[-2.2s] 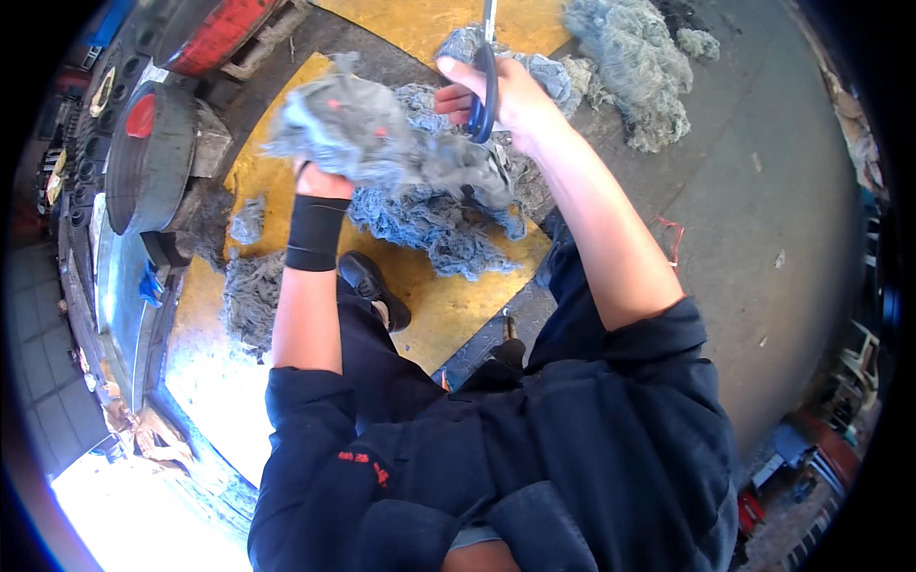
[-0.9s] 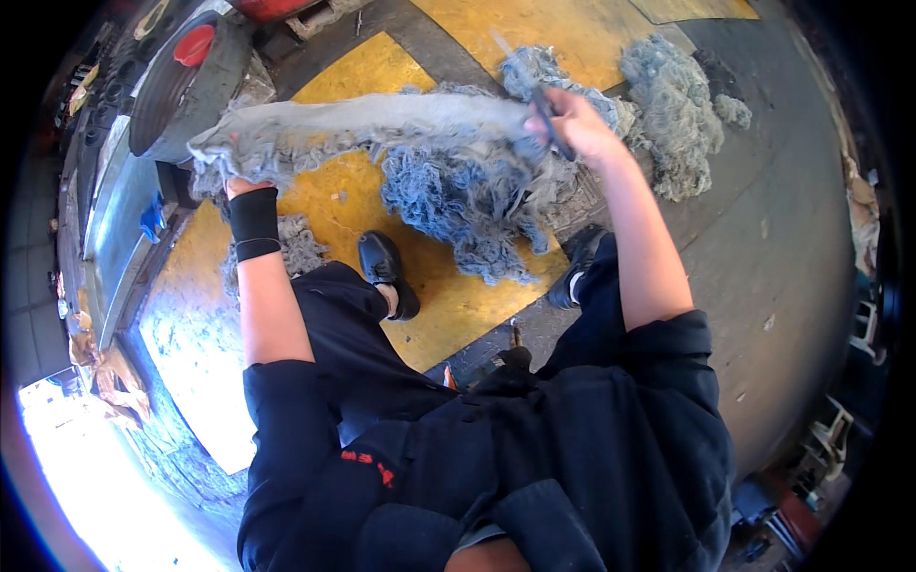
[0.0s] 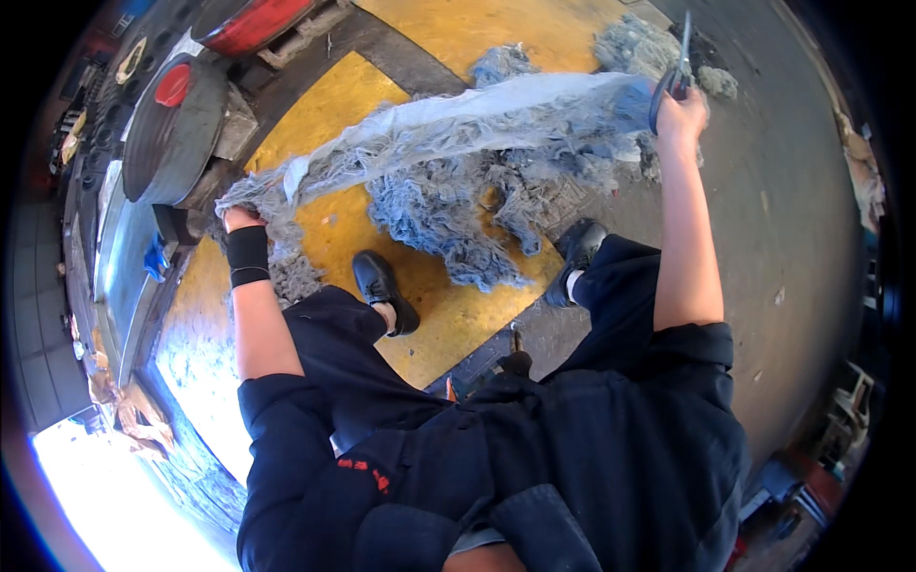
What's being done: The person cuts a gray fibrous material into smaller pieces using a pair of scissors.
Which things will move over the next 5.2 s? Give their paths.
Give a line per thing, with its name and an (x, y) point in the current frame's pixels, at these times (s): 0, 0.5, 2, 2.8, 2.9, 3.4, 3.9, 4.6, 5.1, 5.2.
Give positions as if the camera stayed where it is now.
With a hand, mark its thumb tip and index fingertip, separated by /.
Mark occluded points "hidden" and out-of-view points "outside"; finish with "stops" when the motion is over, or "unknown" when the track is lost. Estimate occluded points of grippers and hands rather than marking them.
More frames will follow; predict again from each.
black-handled scissors: (678, 71) (594, 80) (609, 63) (360, 283) (365, 273) (453, 223) (457, 214) (456, 224) (458, 204) (458, 203)
long gray fibrous strip: (458, 126) (454, 156) (483, 129) (523, 217) (524, 222) (472, 173) (473, 183) (472, 185) (481, 180) (481, 182)
left hand: (243, 181)/(258, 167) (274, 133)/(324, 125) (372, 156)/(376, 149) (443, 267)/(457, 251) (445, 255)/(457, 238) (395, 152)/(401, 152) (390, 176)/(387, 166) (381, 175)/(375, 160) (399, 184)/(405, 163) (403, 180)/(410, 168)
right hand: (657, 87)/(670, 95) (592, 102)/(610, 94) (566, 36)/(575, 45) (381, 324)/(389, 293) (387, 315)/(398, 282) (440, 252)/(466, 253) (444, 206)/(463, 255) (443, 212)/(465, 262) (453, 187)/(457, 242) (452, 190)/(459, 244)

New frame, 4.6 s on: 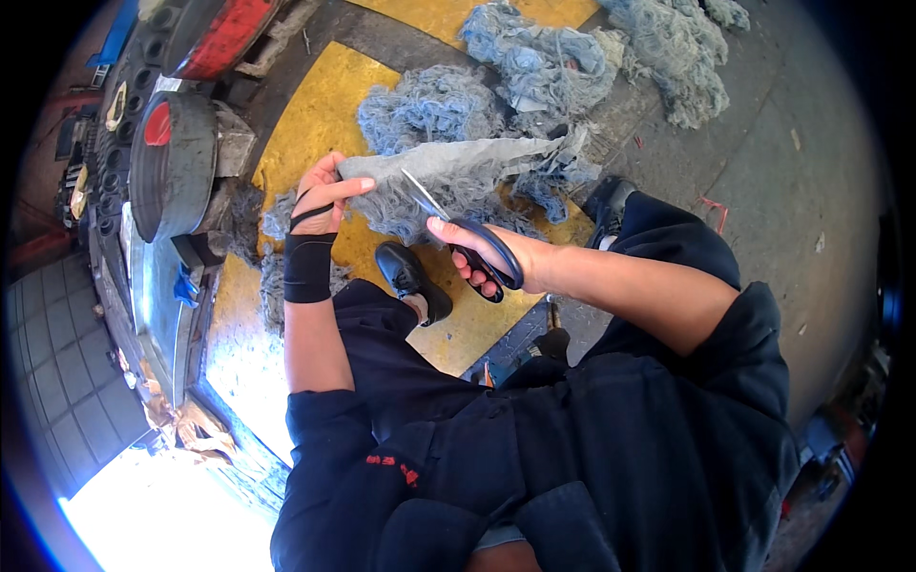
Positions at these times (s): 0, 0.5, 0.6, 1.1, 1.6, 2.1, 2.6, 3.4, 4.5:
black-handled scissors: (451, 226) (449, 203) (449, 202) (447, 210) (453, 171) (509, 104) (448, 184) (482, 95) (465, 228)
long gray fibrous strip: (465, 172) (473, 166) (475, 167) (468, 168) (476, 155) (446, 180) (430, 239) (438, 174) (480, 180)
left hand: (363, 184)/(353, 169) (382, 192)/(385, 166) (385, 186)/(392, 168) (401, 178)/(408, 177) (410, 186)/(415, 184) (333, 181)/(341, 176) (261, 231)/(273, 225) (291, 180)/(299, 181) (403, 206)/(401, 212)
right hand: (433, 218)/(470, 264) (437, 188)/(457, 244) (438, 190)/(460, 245) (432, 206)/(473, 248) (448, 158)/(476, 208) (477, 115)/(504, 116) (473, 212)/(466, 204) (495, 144)/(498, 119) (452, 229)/(498, 273)

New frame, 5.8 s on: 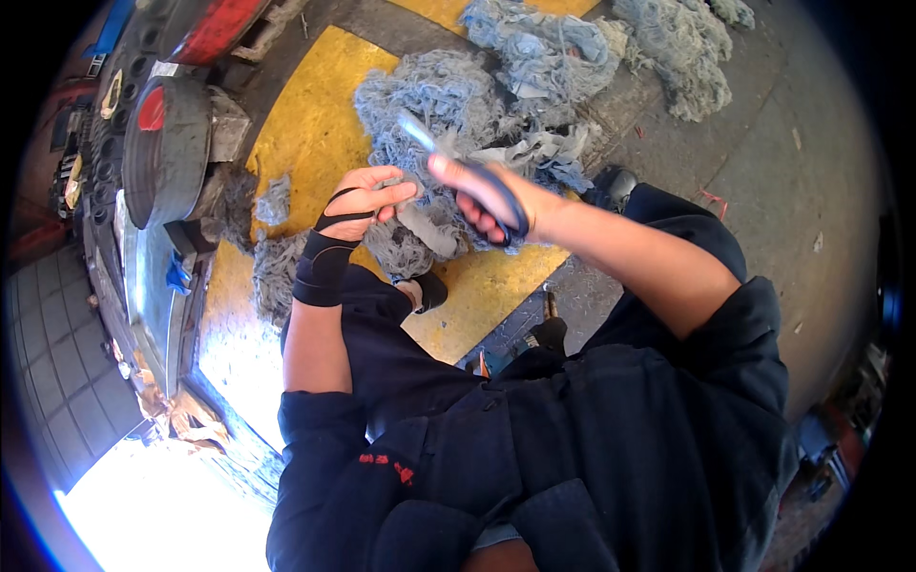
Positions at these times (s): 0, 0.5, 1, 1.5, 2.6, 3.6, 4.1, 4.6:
black-handled scissors: (455, 166) (511, 72) (533, 55) (530, 58) (404, 237) (610, 34) (670, 53) (636, 50)
long gray fibrous strip: (515, 157) (518, 179) (518, 179) (518, 179) (518, 179) (518, 179) (538, 158) (552, 165)
wispy gray fiber piece: (408, 236) (306, 207) (212, 313) (193, 338) (152, 342) (288, 276) stops
left hand: (411, 187)/(413, 191) (247, 217)/(249, 195) (148, 361)/(143, 354) (133, 383)/(124, 380) (81, 416)/(72, 409) (274, 274)/(264, 265) (501, 163)/(503, 145) (507, 154)/(502, 153)
right hand: (437, 159)/(477, 207) (484, 57)/(494, 107) (509, 44)/(516, 91) (502, 49)/(514, 93) (385, 217)/(401, 262) (628, 8)/(586, 40) (657, 32)/(624, 63) (587, 67)/(602, 70)

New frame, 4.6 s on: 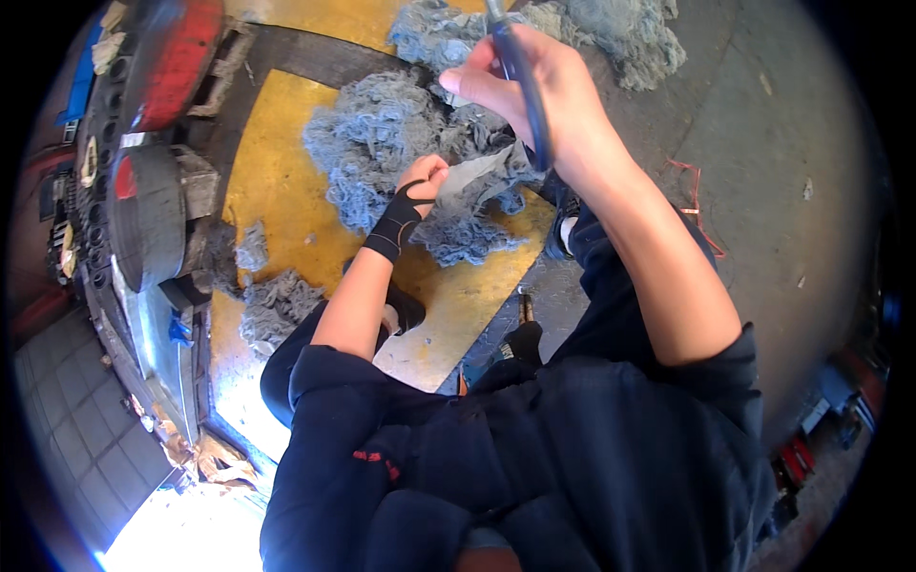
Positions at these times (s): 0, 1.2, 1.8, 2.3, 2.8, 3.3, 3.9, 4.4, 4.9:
black-handled scissors: (507, 43) (400, 123) (331, 105) (367, 43) outside (397, 58) (358, 128) (369, 119) (368, 230)
long gray fibrous strip: (479, 179) (279, 286) (203, 362) (275, 235) (320, 176) (349, 210) (353, 228) (326, 225) (317, 230)
left hand: (445, 172)/(442, 171) (108, 187)/(125, 176) (39, 240)/(51, 225) (203, 254)/(195, 244) (216, 233)/(223, 228) (275, 236)/(267, 230) (363, 182)/(361, 176) (319, 174)/(331, 175) (295, 181)/(306, 179)
right hand: (449, 84)/(478, 78) (420, 143)/(426, 132) (310, 168)/(327, 131) (357, 95)/(378, 67) (437, 33)/(467, 8) (392, 108)/(396, 84) (365, 157)/(374, 132) (351, 156)/(389, 141) (348, 221)/(397, 264)

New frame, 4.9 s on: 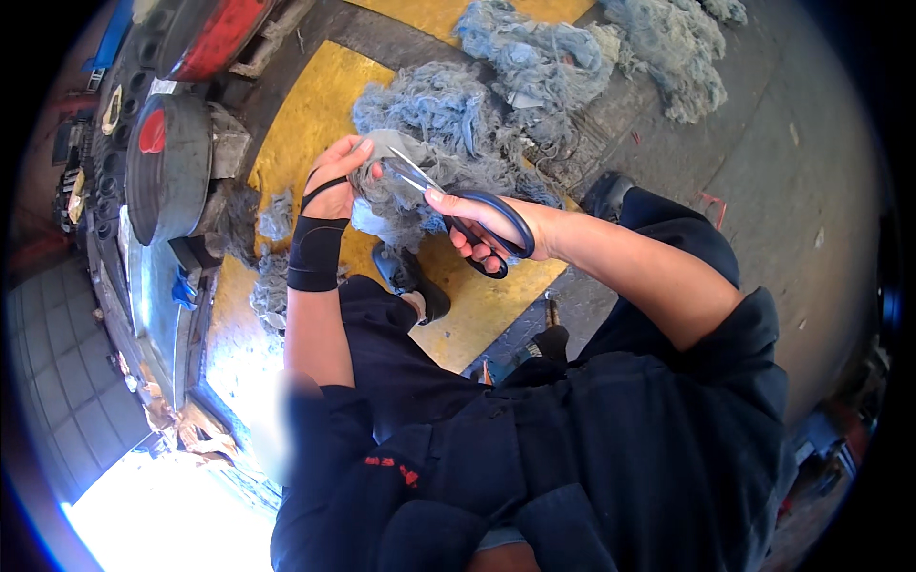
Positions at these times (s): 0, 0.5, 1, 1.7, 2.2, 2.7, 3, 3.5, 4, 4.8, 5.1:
black-handled scissors: (449, 203) (435, 185) (440, 179) (443, 140) (470, 117) (497, 118) (640, 35) (659, 37) (585, 44) (554, 63) (497, 206)
long gray fibrous strip: (415, 189) (422, 183) (423, 186) (431, 194) (445, 199) (446, 211) (436, 143) (476, 138) (519, 142) (473, 197) (477, 182)
left hand: (367, 143)/(377, 144) (385, 141)/(390, 144) (391, 140)/(397, 142) (398, 157)/(402, 152) (392, 178)/(386, 189) (340, 200)/(334, 213) (254, 204)/(258, 208) (313, 205)/(313, 208) (489, 186)/(468, 154) (436, 193)/(433, 200) (421, 184)/(419, 190)
right hand: (432, 189)/(470, 243) (428, 168)/(434, 229) (427, 169)/(462, 221) (432, 133)/(467, 184) (468, 159)/(487, 144) (487, 147)/(484, 158) (606, 29)/(605, 38) (631, 22)/(628, 28) (549, 44)/(554, 46) (522, 64)/(553, 91) (483, 191)/(512, 251)

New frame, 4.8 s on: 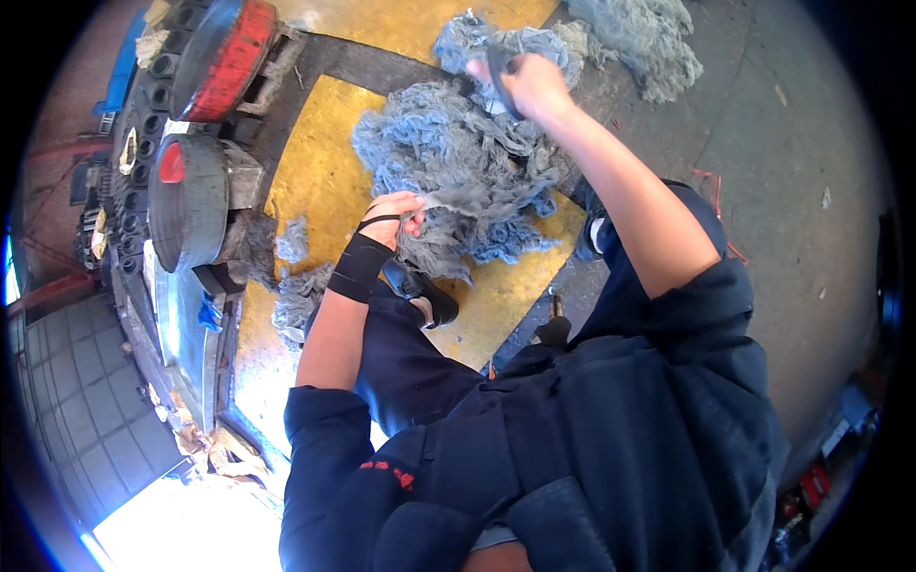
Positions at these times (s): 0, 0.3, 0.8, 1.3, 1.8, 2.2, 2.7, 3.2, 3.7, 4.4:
black-handled scissors: (498, 66) (465, 199) (446, 202) (442, 201) (441, 196) (443, 160) (490, 80) (534, 42) (581, 33) (549, 27)
long gray fibrous strip: (458, 200) (461, 187) (457, 181) (456, 180) (456, 178) (468, 177) (468, 177) (468, 177) (482, 160) (481, 119)
short gray fiber piece: hidden hidden hidden hidden hidden (424, 231) (279, 261) (305, 306) stops
left hand: (419, 198)/(418, 205) (406, 192)/(406, 198) (403, 188)/(409, 194) (402, 187)/(408, 193) (399, 186)/(406, 190) (401, 188)/(406, 191) (204, 285)/(206, 279) (251, 337)/(251, 337) (473, 161)/(468, 170) (366, 106)/(370, 100)
right hand: (467, 72)/(506, 91) (449, 187)/(485, 239) (432, 190)/(462, 249) (427, 193)/(465, 236) (426, 190)/(471, 230) (428, 152)/(470, 200) (473, 61)/(478, 105) (512, 25)/(517, 49) (553, 30)/(558, 52) (501, 45)/(519, 51)

